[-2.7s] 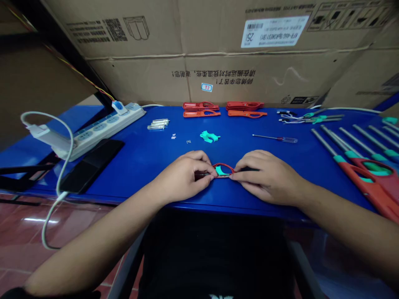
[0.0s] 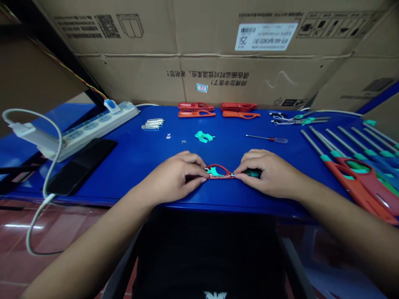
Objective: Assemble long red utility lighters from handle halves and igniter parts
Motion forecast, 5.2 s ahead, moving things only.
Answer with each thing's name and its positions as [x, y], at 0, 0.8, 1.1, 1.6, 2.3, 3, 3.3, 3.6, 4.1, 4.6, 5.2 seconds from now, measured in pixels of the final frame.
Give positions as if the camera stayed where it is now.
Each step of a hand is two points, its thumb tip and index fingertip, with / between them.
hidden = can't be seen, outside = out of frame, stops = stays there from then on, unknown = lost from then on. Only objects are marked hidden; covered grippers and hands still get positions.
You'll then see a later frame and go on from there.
red lighter body with green trigger and metal nozzle: [221, 174] [220, 175] [220, 176] [220, 175] [215, 175] [213, 176] [213, 176] [220, 175] stops
left hand: [206, 179]/[214, 179] [205, 179]/[212, 179] [204, 181]/[213, 181] [205, 181]/[214, 178] [189, 178]/[195, 178] [189, 178]/[195, 177] [189, 178]/[195, 177] [185, 174]/[190, 169] [192, 96]/[190, 108] [183, 111]/[182, 118] [172, 110]/[171, 115]
right hand: [238, 175]/[235, 177] [232, 179]/[225, 180] [232, 179]/[226, 181] [233, 178]/[227, 178] [215, 182]/[209, 178] [214, 182]/[208, 181] [213, 185]/[203, 180] [226, 162]/[216, 150] [250, 119]/[249, 119] [247, 110]/[245, 107] [243, 116]/[244, 115]

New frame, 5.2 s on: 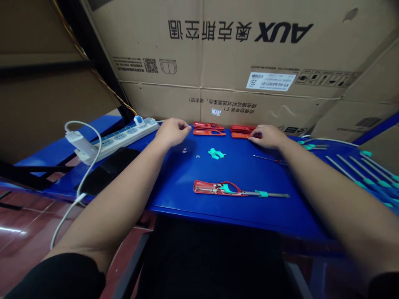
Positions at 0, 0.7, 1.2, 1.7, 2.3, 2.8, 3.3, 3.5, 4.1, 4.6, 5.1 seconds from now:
red handle cover half: [246, 129] [248, 128] [228, 177] [224, 187] [221, 186] [220, 186] [219, 188] [219, 189] [223, 189] [224, 190] [228, 191]
left hand: [191, 129]/[190, 132] [205, 143]/[203, 145] [216, 182]/[217, 168] [213, 199]/[214, 184] [205, 195]/[213, 180] [207, 195]/[213, 182] [211, 197]/[215, 186] [209, 196]/[214, 186] [220, 198]/[224, 182] [222, 199]/[225, 188] [222, 199]/[226, 190]
right hand: [251, 138]/[251, 137] [255, 129]/[253, 129] [235, 171]/[233, 175] [229, 197]/[221, 181] [227, 195]/[220, 184] [226, 196]/[219, 184] [228, 195]/[222, 185] [226, 197]/[220, 186] [242, 195]/[240, 193] [243, 197]/[239, 192] [250, 198]/[242, 192]

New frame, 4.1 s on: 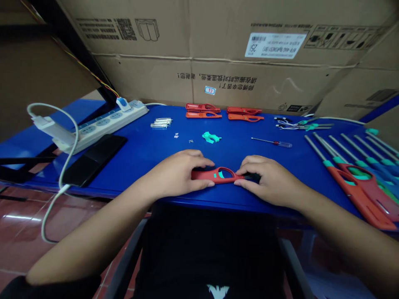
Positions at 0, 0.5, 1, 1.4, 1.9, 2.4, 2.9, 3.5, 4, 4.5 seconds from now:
left hand: [213, 184]/[217, 167] [215, 185]/[219, 174] [216, 184]/[220, 175] [217, 187]/[222, 172] [219, 189]/[223, 174] [216, 187]/[219, 173] [216, 184]/[217, 169] [218, 180]/[214, 174] stops
right hand: [236, 180]/[235, 177] [238, 182]/[234, 177] [245, 182]/[237, 176] [235, 187]/[230, 173] [230, 188]/[226, 179] [232, 186]/[226, 178] [233, 183]/[229, 179] [232, 178]/[224, 175] [236, 171]/[226, 171] [236, 172]/[228, 176]

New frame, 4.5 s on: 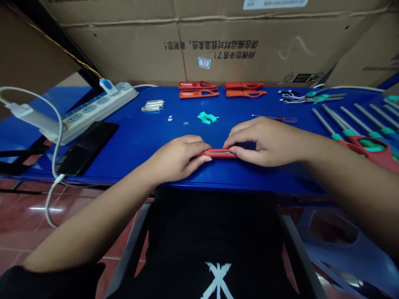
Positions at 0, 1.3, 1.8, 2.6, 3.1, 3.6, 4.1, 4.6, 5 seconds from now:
red handle cover half: [213, 152] [215, 152] [220, 154] [213, 158] [214, 158] [215, 146] [210, 155] [209, 139] [212, 145]
left hand: [212, 159]/[213, 155] [208, 157]/[215, 150] [219, 162]/[219, 149] [217, 168]/[218, 146] [213, 168]/[215, 157] [211, 159]/[212, 140] [207, 166]/[207, 151] [201, 148]/[207, 133] [207, 153]/[212, 141]
right hand: [233, 150]/[225, 156] [229, 159]/[227, 152] [233, 160]/[227, 154] [230, 169]/[223, 155] [219, 166]/[214, 155] [230, 154]/[225, 138] [242, 159]/[234, 154] [244, 156]/[238, 158] [245, 153]/[237, 156]

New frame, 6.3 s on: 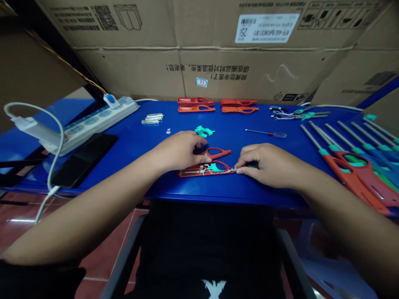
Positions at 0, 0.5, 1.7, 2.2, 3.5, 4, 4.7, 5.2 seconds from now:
red handle cover half: [205, 155] [200, 149] [193, 149] [204, 161] [209, 166] [207, 167] stops
left hand: [212, 161]/[209, 146] [206, 154]/[204, 145] [191, 156]/[195, 140] [203, 171]/[214, 156] [207, 172]/[215, 161] [206, 173]/[214, 161] stops
right hand: [238, 169]/[237, 172] [237, 169]/[234, 171] [236, 170]/[233, 172] [237, 170]/[234, 171] [237, 170]/[231, 168] [232, 171]/[225, 170] [223, 174]/[222, 177] [219, 174]/[222, 177]

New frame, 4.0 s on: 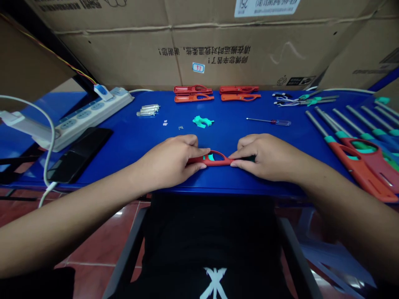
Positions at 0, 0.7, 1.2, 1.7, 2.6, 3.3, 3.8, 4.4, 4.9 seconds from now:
red handle cover half: [205, 159] [204, 160] [204, 161] [205, 161] [205, 162] [205, 161] [203, 146] [203, 154] [203, 156]
left hand: [204, 165]/[212, 153] [203, 167]/[213, 153] [204, 168]/[213, 154] [206, 168]/[211, 153] [209, 166]/[215, 154] [203, 170]/[210, 152] [197, 156]/[206, 146] [197, 145]/[198, 164] [200, 141]/[191, 165]
right hand: [232, 162]/[224, 161] [223, 165]/[222, 169] [218, 166]/[221, 168] [221, 166]/[222, 168] [219, 167]/[220, 170] [220, 167]/[210, 153] [225, 143]/[216, 142] [227, 143]/[225, 157] [226, 140]/[222, 151]

